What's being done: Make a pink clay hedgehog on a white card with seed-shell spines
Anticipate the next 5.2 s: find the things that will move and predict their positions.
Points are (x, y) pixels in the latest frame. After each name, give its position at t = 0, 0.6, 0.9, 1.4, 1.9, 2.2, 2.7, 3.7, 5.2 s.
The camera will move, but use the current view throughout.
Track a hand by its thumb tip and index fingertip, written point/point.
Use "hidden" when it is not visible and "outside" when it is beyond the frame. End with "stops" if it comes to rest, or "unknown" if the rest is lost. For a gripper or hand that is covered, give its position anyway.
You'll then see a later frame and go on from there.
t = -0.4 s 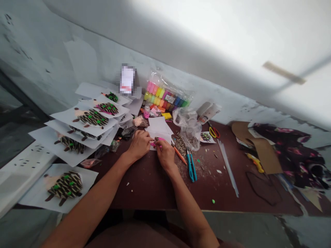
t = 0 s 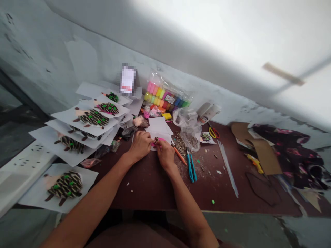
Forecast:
small brown spine piece: hidden hidden hidden hidden hidden hidden (179, 138) (155, 143) (154, 142)
right hand: (157, 144)/(154, 144) (157, 144)/(155, 144) (156, 143)/(156, 144) (157, 143)/(157, 144) (175, 140)/(173, 140) (178, 141)/(175, 140) (178, 138)/(176, 138) (156, 144)/(155, 144) (156, 144)/(155, 145)

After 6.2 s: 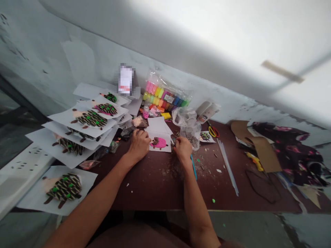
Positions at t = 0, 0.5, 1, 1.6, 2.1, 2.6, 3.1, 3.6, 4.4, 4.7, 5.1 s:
small brown spine piece: hidden hidden hidden (181, 135) (158, 140) (156, 142) (154, 145) stops
left hand: (148, 140)/(151, 144) (145, 139)/(149, 142) (145, 139)/(148, 141) (143, 138)/(149, 137) (153, 142)/(157, 140) (153, 142)/(155, 144) (144, 139)/(150, 140) (146, 140)/(151, 143) stops
right hand: (177, 140)/(175, 140) (178, 137)/(177, 135) (179, 135)/(179, 134) (181, 134)/(178, 136) (160, 140)/(158, 142) (157, 144)/(154, 143) (155, 145)/(153, 146) stops

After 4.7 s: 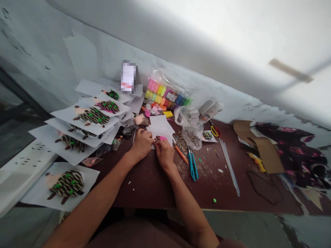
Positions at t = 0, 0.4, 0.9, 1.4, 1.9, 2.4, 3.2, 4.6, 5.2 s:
left hand: (150, 140)/(152, 144) (150, 139)/(153, 143) (144, 136)/(150, 136) (144, 138)/(150, 134) (144, 137)/(150, 135) (145, 135)/(150, 134) (145, 135)/(150, 135) (147, 131)/(151, 132) (148, 132)/(151, 132)
right hand: (156, 144)/(155, 145) (157, 145)/(155, 144) (163, 144)/(160, 142) (177, 140)/(174, 140) (178, 132)/(175, 131) (176, 133)/(174, 133) (173, 134)/(171, 133) (181, 138)/(177, 136) (179, 139)/(176, 138)

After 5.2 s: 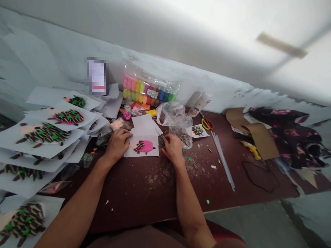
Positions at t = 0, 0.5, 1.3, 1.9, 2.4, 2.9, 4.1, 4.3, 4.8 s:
small brown spine piece: hidden hidden hidden (170, 141) (166, 143) (148, 138) stops
left hand: (129, 137)/(134, 137) (129, 137)/(134, 137) (129, 137)/(134, 137) (129, 137)/(134, 137) (129, 137)/(134, 137) (128, 137)/(135, 136) (135, 143)/(146, 139) (136, 143)/(146, 140) (137, 142)/(145, 140)
right hand: (166, 140)/(163, 138) (165, 142)/(163, 141) (171, 145)/(168, 144) (171, 142)/(169, 141) (167, 143)/(165, 144) (150, 139)/(147, 139) (149, 139)/(147, 140) stops

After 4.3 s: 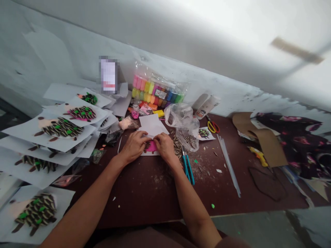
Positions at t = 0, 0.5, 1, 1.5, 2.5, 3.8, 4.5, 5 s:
small brown spine piece: hidden hidden hidden hidden hidden (165, 135) (157, 134) (153, 139)
left hand: (142, 142)/(152, 140) (144, 142)/(152, 140) (144, 142)/(152, 140) (143, 140)/(151, 137) (135, 136)/(143, 132) (134, 137)/(142, 132) (138, 138)/(147, 134) (142, 140)/(150, 136)
right hand: (155, 139)/(153, 140) (154, 139)/(152, 140) (153, 141)/(150, 139) (153, 140)/(150, 139) (159, 139)/(155, 134) (166, 136)/(161, 133) (158, 138)/(154, 132) (156, 140)/(152, 141)

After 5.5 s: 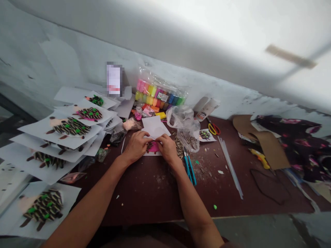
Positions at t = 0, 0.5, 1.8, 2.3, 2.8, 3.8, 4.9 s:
small brown spine piece: hidden hidden hidden hidden (173, 137) (158, 140) (155, 142)
left hand: (145, 142)/(153, 141) (145, 143)/(153, 142) (145, 143)/(153, 142) (144, 143)/(152, 141) (136, 137)/(144, 132) stops
right hand: (157, 141)/(154, 142) (156, 141)/(153, 142) (156, 141)/(154, 141) (162, 139)/(158, 138) (174, 138)/(172, 138) (161, 141)/(158, 141) (156, 143)/(155, 144)

